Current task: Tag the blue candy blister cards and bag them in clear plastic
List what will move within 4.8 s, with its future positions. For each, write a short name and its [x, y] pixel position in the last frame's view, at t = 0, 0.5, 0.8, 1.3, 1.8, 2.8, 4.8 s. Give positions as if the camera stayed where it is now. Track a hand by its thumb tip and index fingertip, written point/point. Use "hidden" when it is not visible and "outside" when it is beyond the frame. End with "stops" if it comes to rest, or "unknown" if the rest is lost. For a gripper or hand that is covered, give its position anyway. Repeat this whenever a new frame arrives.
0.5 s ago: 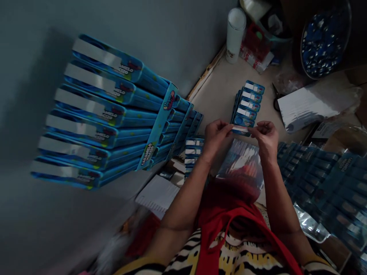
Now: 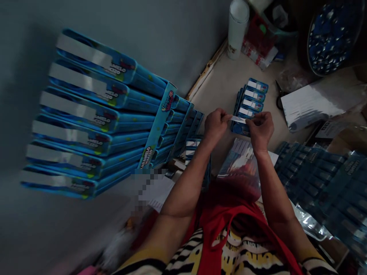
shiny sheet of white labels: [243, 167] [243, 167] [247, 174] [243, 175] [243, 169] [248, 169] [248, 169]
blue six-box candy pack: [251, 106] [251, 106] [251, 106] [251, 106] [251, 106] [251, 106] [226, 171]
white label strip: [247, 112] [247, 112] [247, 112] [247, 112] [247, 112] [247, 112] [220, 179]
white label strip: [239, 120] [244, 121] [244, 121] [244, 121] [244, 121] [244, 121] [218, 197]
white label strip: hidden hidden hidden hidden hidden [246, 143] [215, 210]
left hand: [229, 116]/[227, 118] [227, 126]/[223, 125] [240, 150]/[243, 146] [245, 150]/[244, 152] [240, 151]/[240, 154] [242, 140]/[238, 140] [229, 177]/[218, 149]
right hand: [248, 119]/[257, 117] [262, 123]/[268, 122] [255, 151]/[252, 142] [252, 154]/[250, 147] [246, 172]/[242, 168] [254, 144]/[255, 146] [248, 172]/[229, 172]

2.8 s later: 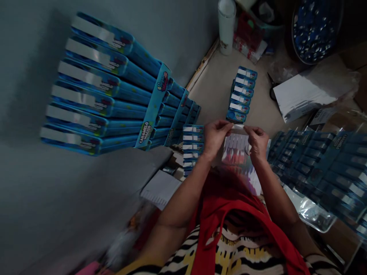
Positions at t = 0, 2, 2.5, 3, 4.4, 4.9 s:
blue six-box candy pack: [242, 95] [216, 142] [186, 154] stops
white label strip: [239, 99] [211, 150] [182, 160] stops
white label strip: [237, 107] [209, 165] [182, 172] stops
white label strip: [238, 126] [206, 178] [181, 183] stops
white label strip: hidden hidden hidden [252, 112] [235, 82] [234, 81]
left hand: [234, 123]/[231, 125] [217, 145]/[209, 126] [183, 157]/[165, 139] [235, 112]/[237, 115] [227, 80]/[227, 81] [227, 81]/[226, 82]
right hand: [246, 125]/[247, 130] [236, 144]/[222, 152] [230, 136]/[223, 146] [258, 112]/[260, 105] [242, 83]/[245, 80] [241, 83]/[244, 80]

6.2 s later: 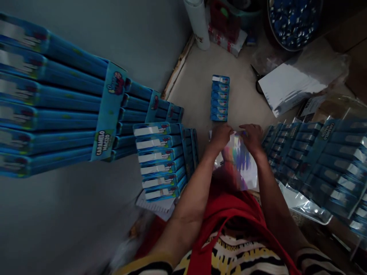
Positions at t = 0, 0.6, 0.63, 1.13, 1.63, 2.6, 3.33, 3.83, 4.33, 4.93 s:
white label strip: hidden hidden hidden [234, 120] [223, 97] [218, 88] [217, 85] stops
white label strip: hidden hidden hidden hidden [231, 107] hidden [220, 97] [213, 92] [216, 94] [216, 93]
left hand: [232, 132]/[233, 134] [226, 133]/[227, 136] [226, 133]/[227, 136] [211, 109]/[230, 118] [218, 95]/[216, 98] [211, 91]/[206, 91] [216, 97]/[213, 101] [207, 94]/[205, 96] [206, 99]/[201, 97] [240, 133]/[243, 131]
right hand: [243, 132]/[239, 127] [236, 148]/[231, 143] [237, 148]/[232, 144] [238, 120]/[240, 122] [230, 95]/[231, 100] [228, 86]/[235, 89] [227, 96]/[235, 91] [221, 93]/[225, 88] [231, 94]/[236, 92] [251, 130]/[245, 123]

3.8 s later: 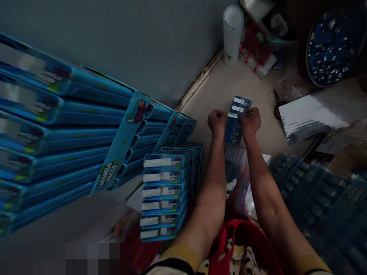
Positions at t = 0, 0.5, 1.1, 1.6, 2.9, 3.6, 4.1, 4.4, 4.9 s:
white label strip: hidden hidden hidden hidden hidden hidden [240, 142] [232, 138] [228, 130]
left hand: [225, 113]/[223, 115] [223, 118]/[219, 115] [251, 158]/[255, 157] [245, 154]/[246, 159] [224, 120]/[224, 121] [223, 124]/[215, 120] [237, 140]/[233, 140] [225, 132]/[223, 136] [221, 126]/[220, 129]
right hand: [240, 116]/[246, 112] [249, 117]/[255, 115] [263, 159]/[258, 149] [250, 171]/[246, 159] [238, 124]/[238, 126] [242, 121]/[248, 127] [245, 129]/[251, 132] [241, 135]/[248, 133] [237, 130]/[241, 127]

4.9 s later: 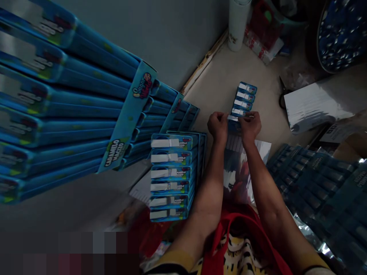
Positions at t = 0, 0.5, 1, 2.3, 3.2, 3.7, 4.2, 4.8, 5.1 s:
shiny sheet of white labels: [239, 168] [239, 168] [247, 172] [240, 168] [240, 168] [240, 168] [240, 168] [241, 175] [235, 182]
white label strip: hidden hidden hidden [254, 149] [230, 126] [233, 126] [227, 125] stops
left hand: [225, 114]/[224, 117] [224, 120]/[215, 114] [258, 143]/[260, 145] [239, 135]/[247, 140] [223, 121]/[223, 123] [226, 123]/[219, 119] unknown
right hand: [241, 118]/[246, 115] [246, 122]/[251, 118] [265, 147]/[266, 140] [259, 148]/[261, 150] [237, 125]/[238, 128] [239, 126]/[249, 124] [254, 127]/[258, 122] [264, 157]/[263, 148] [257, 169]/[254, 163]

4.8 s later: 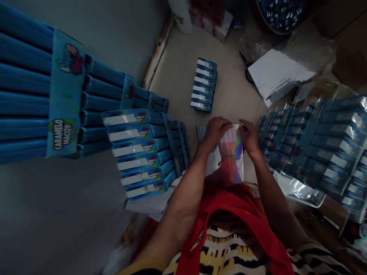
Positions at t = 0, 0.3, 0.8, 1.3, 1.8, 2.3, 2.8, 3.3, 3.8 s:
shiny sheet of white labels: [227, 154] [223, 162] [221, 173] [218, 176] [217, 176] [216, 177] [217, 168] stops
white label strip: hidden hidden hidden hidden hidden hidden [236, 160] [234, 142] [235, 137]
left hand: [231, 124]/[231, 126] [231, 136]/[230, 140] [232, 150]/[232, 153] [232, 155]/[231, 159] [231, 154]/[229, 158] [232, 156]/[230, 159] [232, 152]/[232, 150] [230, 140]/[227, 141] [231, 134]/[229, 136]
right hand: [241, 128]/[238, 121] [238, 142]/[234, 138] [246, 162]/[246, 162] [237, 162]/[236, 154] [235, 166]/[235, 162] [237, 166]/[234, 159] [243, 164]/[243, 167] [239, 144]/[238, 146] [242, 137]/[242, 140]

